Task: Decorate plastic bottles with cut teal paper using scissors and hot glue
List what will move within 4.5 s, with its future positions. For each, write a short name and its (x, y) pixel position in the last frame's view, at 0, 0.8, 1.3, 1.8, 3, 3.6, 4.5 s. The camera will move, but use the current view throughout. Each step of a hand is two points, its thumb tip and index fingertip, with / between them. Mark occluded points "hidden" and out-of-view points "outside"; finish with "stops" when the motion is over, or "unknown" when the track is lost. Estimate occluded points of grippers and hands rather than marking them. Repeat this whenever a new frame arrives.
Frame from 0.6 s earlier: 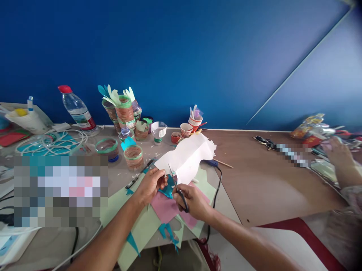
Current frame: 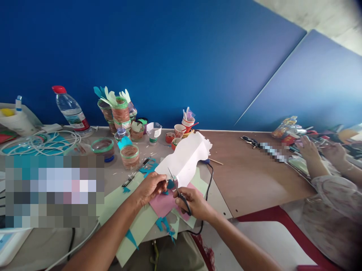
black-handled scissors: (178, 191) (179, 194) (181, 196) (180, 196) (172, 188) (173, 185) (174, 190)
left hand: (168, 175)/(165, 186) (170, 176)/(167, 189) (173, 179)/(170, 193) (172, 179)/(169, 191) (171, 174)/(167, 186) (172, 174)/(167, 187) (168, 172)/(162, 183)
right hand: (174, 201)/(175, 201) (173, 200)/(175, 204) (177, 204)/(177, 203) (177, 203)/(178, 205) (165, 190)/(167, 197) (167, 187)/(167, 194) (170, 194)/(168, 199)

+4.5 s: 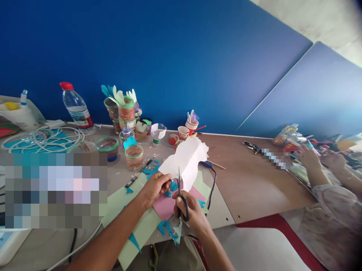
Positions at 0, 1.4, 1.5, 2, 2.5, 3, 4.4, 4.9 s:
black-handled scissors: (180, 193) (173, 161) (173, 163) (174, 161) (177, 160) (177, 159) (179, 169) (174, 169)
large white paper sheet: (184, 159) (188, 151) (188, 151) (188, 151) (188, 150) (190, 153) (205, 151) (206, 158)
left hand: (173, 174)/(167, 185) (169, 168)/(162, 169) (168, 167)/(161, 170) (169, 165)/(161, 170) (169, 166)/(161, 171) (170, 170)/(164, 172) (165, 168)/(159, 172) (162, 165)/(158, 170)
right hand: (176, 197)/(173, 202) (169, 162)/(168, 158) (168, 164)/(167, 159) (174, 169)/(167, 165) (181, 167)/(170, 164) (174, 164)/(171, 162) (184, 170)/(181, 161) (170, 172)/(170, 168)

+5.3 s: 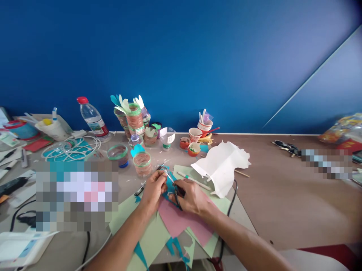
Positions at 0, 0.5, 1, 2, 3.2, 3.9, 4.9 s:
black-handled scissors: (175, 187) (179, 186) (178, 187) (179, 189) (185, 191) (189, 190) (183, 194)
small white paper cutout: (165, 172) (168, 173) (168, 174) (169, 174) (170, 173) (172, 177) (171, 179)
left hand: (169, 173)/(165, 179) (172, 176)/(168, 180) (172, 174)/(168, 180) (171, 175)/(167, 180) (173, 175)/(170, 180) (175, 178)/(172, 182) (173, 180)/(169, 185)
right hand: (171, 194)/(176, 192) (174, 194)/(177, 194) (172, 193)/(177, 195) (172, 193)/(178, 197) (176, 191)/(179, 190) (177, 189)/(180, 187) (177, 198)/(185, 198)

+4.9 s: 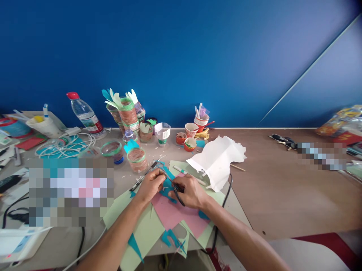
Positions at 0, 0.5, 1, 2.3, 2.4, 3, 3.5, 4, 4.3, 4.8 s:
black-handled scissors: (175, 188) (179, 186) (177, 175) (178, 172) (177, 171) (173, 175) stops
small white paper cutout: (165, 174) (164, 173) (165, 170) hidden hidden (159, 176) (149, 182) (148, 178) (159, 172) (163, 167)
left hand: (167, 176)/(163, 180) (168, 174)/(164, 179) (166, 171)/(165, 174) (190, 219)/(187, 225) (192, 227)/(188, 233) (157, 175)/(159, 178) (142, 169)/(143, 173) (143, 167)/(145, 171) (159, 170)/(158, 175) (163, 170)/(160, 177)
right hand: (172, 192)/(179, 193) (172, 186)/(177, 186) (175, 179)/(170, 180) (180, 178)/(180, 169) (180, 178)/(180, 168) (178, 179)/(176, 173) (153, 189)/(150, 187) (158, 184)/(155, 184) (168, 164)/(168, 159) (166, 170)/(161, 166)

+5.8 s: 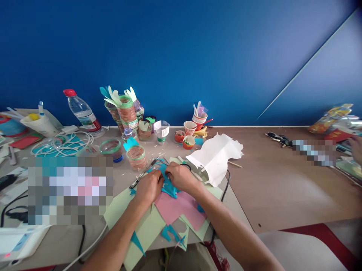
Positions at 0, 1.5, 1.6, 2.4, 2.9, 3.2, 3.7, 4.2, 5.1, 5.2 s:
black and clear pen: (143, 174) (150, 164) (150, 164) (181, 164) (179, 166) (183, 155) (183, 166) (181, 167) (182, 165) (179, 166)
left hand: (161, 178)/(162, 181) (143, 173)/(145, 170) (143, 173)/(145, 170) (160, 176)/(165, 176) (162, 176)/(163, 178) (161, 168)/(160, 170) (163, 170)/(162, 166) (160, 167)/(158, 164) (159, 176)/(161, 172) (159, 178)/(161, 173)
right hand: (171, 173)/(166, 175) (174, 162)/(170, 164) (175, 161)/(170, 163) (175, 161)/(172, 156) (175, 161)/(171, 156) (175, 157)/(170, 156) (172, 162)/(168, 159) (171, 165)/(167, 164) (170, 168)/(169, 170) (170, 170)/(168, 172)

